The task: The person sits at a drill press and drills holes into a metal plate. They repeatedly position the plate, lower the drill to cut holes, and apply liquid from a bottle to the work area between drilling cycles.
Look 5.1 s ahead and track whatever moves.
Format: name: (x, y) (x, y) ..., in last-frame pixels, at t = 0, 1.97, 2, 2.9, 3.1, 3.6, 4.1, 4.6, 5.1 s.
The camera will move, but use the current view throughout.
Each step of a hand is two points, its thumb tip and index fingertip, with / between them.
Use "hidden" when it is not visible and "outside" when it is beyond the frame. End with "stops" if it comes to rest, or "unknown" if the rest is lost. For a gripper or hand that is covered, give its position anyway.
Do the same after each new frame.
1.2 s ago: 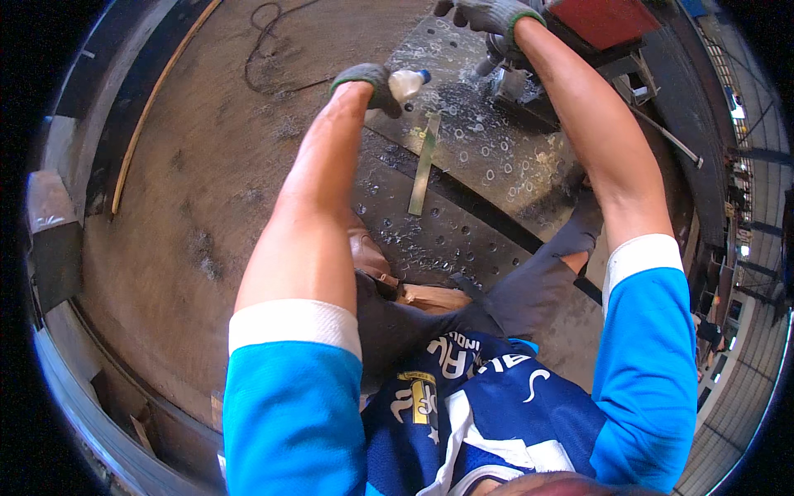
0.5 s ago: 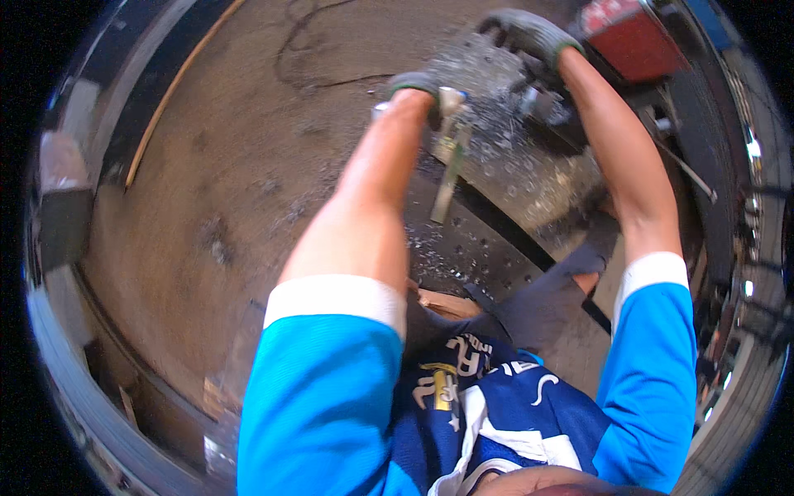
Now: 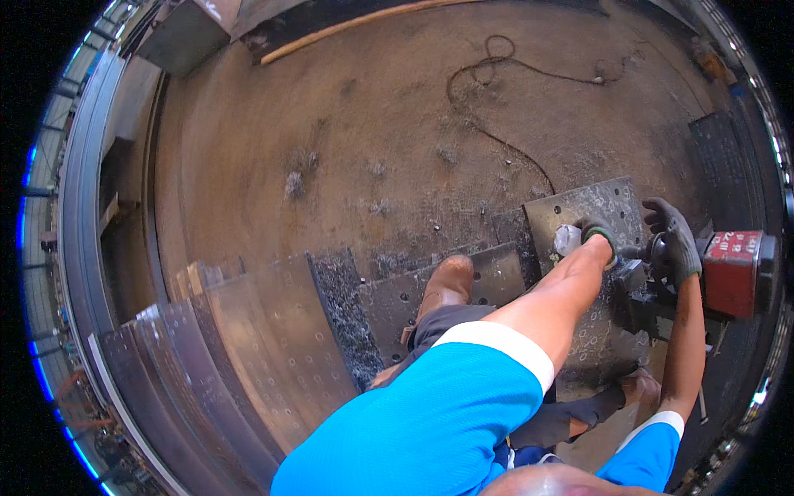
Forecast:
plastic bottle with blue cap: (569, 239) (577, 226) stops
left hand: (586, 287)/(595, 262) (556, 238)/(565, 215) (556, 238)/(565, 215) (558, 237)/(560, 211) (555, 234)/(563, 210) (559, 235)/(558, 207) (559, 235)/(569, 208) (557, 235)/(571, 207) (556, 236)/(563, 210)
right hand: (656, 209)/(645, 205) (647, 207)/(637, 204) (648, 208)/(637, 204) (642, 208)/(634, 199) (645, 207)/(636, 198) (639, 207)/(634, 199) (638, 221)/(632, 204) (640, 213)/(633, 202) (639, 222)/(633, 203)

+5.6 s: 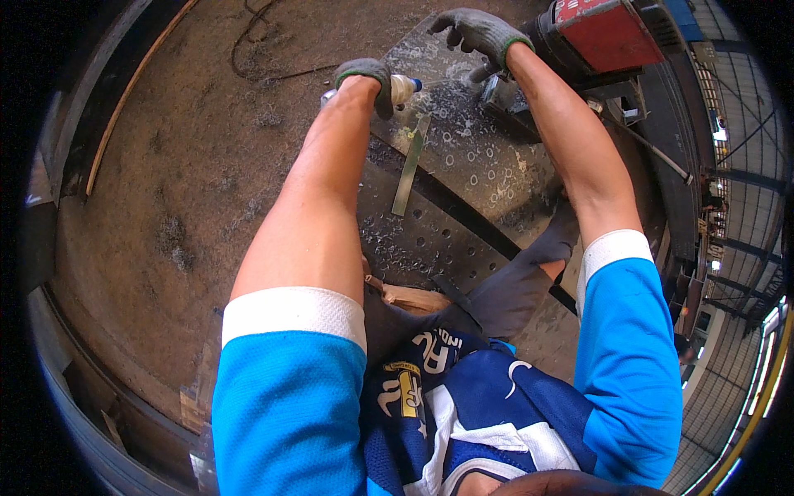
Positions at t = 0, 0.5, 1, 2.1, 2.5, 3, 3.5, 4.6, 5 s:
left hand: (406, 100)/(378, 85) (401, 104)/(378, 85) (386, 112)/(381, 83) (387, 114)/(380, 87) stops
right hand: (456, 42)/(439, 30) (455, 64)/(441, 37) (450, 48)/(435, 32) (446, 62)/(438, 37) (456, 71)/(441, 39) (450, 48)/(431, 34) (454, 68)/(436, 40) (448, 45)/(431, 36) (447, 45)/(429, 36)

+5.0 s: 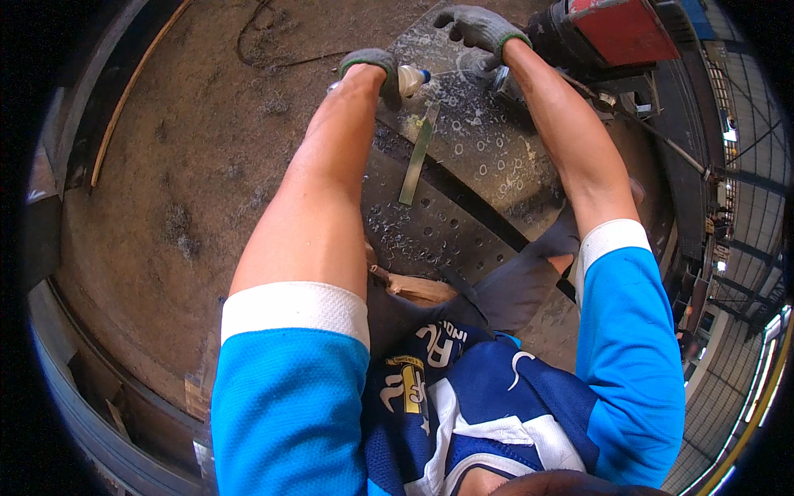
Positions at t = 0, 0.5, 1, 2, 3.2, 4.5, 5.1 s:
plastic bottle with blue cap: (404, 81) (406, 79) (403, 84) (405, 82) (458, 233) stops
flat greenish metal strip: (419, 154) (419, 154) (419, 154) (419, 154) (419, 154) (428, 94) (390, 104)
drill press feed handle: (628, 115) (627, 115) (625, 115) (619, 113) hidden (503, 58) (494, 55)
left hand: (391, 106)/(383, 77) (395, 105)/(387, 78) (407, 98)/(385, 78) (392, 105)/(385, 77) (416, 200)/(428, 176) (378, 102)/(377, 97) (336, 128)/(324, 124)
right hand: (458, 33)/(439, 23) (454, 34)/(438, 24) (455, 37)/(438, 27) (450, 35)/(435, 27) (426, 18)/(419, 19) (408, 19)/(411, 22) (407, 22)/(407, 18)

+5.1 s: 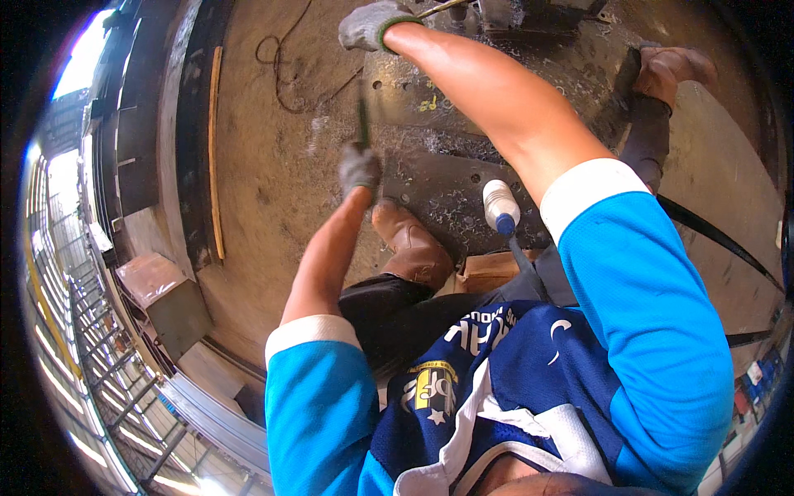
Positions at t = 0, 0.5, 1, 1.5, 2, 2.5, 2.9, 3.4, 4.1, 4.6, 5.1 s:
plastic bottle with blue cap: (500, 206) (500, 206) (494, 189) (470, 150) (474, 157) (474, 155) (476, 152) (474, 152) (475, 152) (475, 152) (464, 144)
flat greenish metal strip: (362, 130) (410, 182) stops
drill press feed handle: (444, 7) (439, 12) (469, 1) (469, 2) (470, 2) stops
left hand: (365, 152)/(358, 152) (480, 211)/(485, 164) (513, 165)/(512, 151) (487, 111)/(485, 102) (486, 110)/(484, 100) (483, 108)/(481, 98) (484, 110)/(483, 98) (482, 111)/(480, 100) (481, 109)/(476, 99) (483, 114)/(479, 98) (479, 113)/(469, 99)
right hand: (341, 45)/(345, 38) (351, 41)/(358, 37) (356, 43)/(360, 39) (357, 44)/(363, 40) (351, 50)/(362, 41) (353, 51)/(364, 41) (354, 51)/(364, 42) (357, 51)/(367, 43) (360, 51)/(369, 42) (369, 48)/(373, 43) (370, 49)/(375, 44)

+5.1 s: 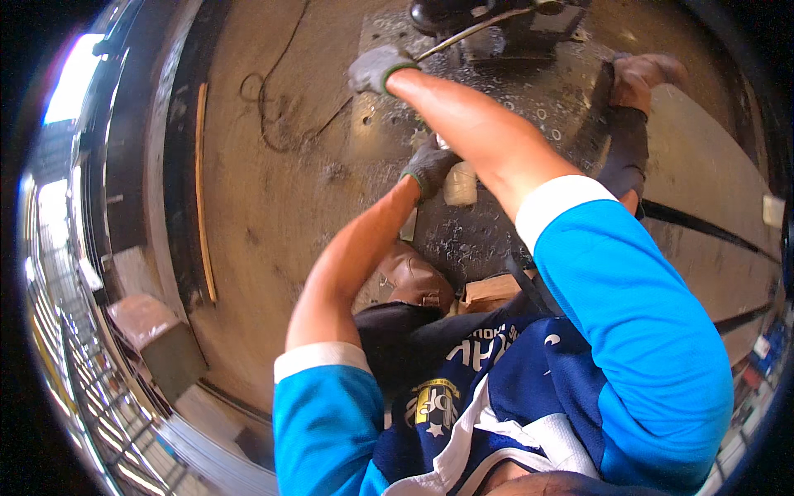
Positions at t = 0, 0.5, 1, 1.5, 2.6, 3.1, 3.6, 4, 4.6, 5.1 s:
plastic bottle with blue cap: (457, 174) (441, 166) (442, 163) (443, 162) (442, 166) (440, 162) (441, 161) (440, 157) (441, 161) (444, 168)
left hand: (467, 142)/(455, 129) (457, 144)/(446, 135) (456, 158)/(442, 145) (459, 157)/(442, 141) (457, 155)/(440, 144) (456, 147)/(446, 142) (456, 149)/(443, 146) (459, 148)/(439, 127) (456, 150)/(438, 141) (457, 148)/(441, 131)

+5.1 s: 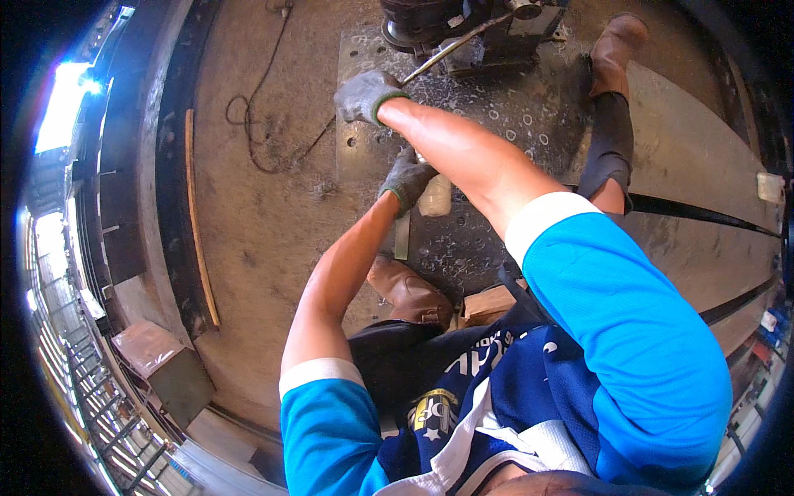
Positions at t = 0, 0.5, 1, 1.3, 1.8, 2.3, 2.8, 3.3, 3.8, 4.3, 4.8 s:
plastic bottle with blue cap: (432, 184) (435, 170) (463, 145) (456, 153) (458, 149) (467, 145) (469, 143) (472, 150) (470, 149) (468, 147) (452, 139)
flat greenish metal strip: (403, 232) (403, 232) (402, 219) (401, 212) (401, 201) (401, 106) (361, 164) (425, 189) (442, 202) stops
drill press feed handle: (442, 53) (476, 48) stops
left hand: (443, 163)/(426, 146) (429, 142)/(411, 137) (478, 142)/(462, 129) (440, 156)/(432, 153) (400, 224)/(384, 221) (404, 127)/(401, 130) (353, 194)/(348, 194) (426, 216)/(413, 214) (397, 153)/(349, 135) (380, 102)/(368, 88) (384, 107)/(370, 96)
right hand: (346, 112)/(350, 105) (401, 122)/(380, 112) (481, 169)/(457, 171) (482, 171)/(463, 164) (481, 168)/(469, 166) (482, 167)/(461, 165) (492, 161)/(463, 164) (486, 149)/(467, 160) (477, 142)/(462, 152) (475, 150)/(461, 158) (464, 153)/(453, 151)

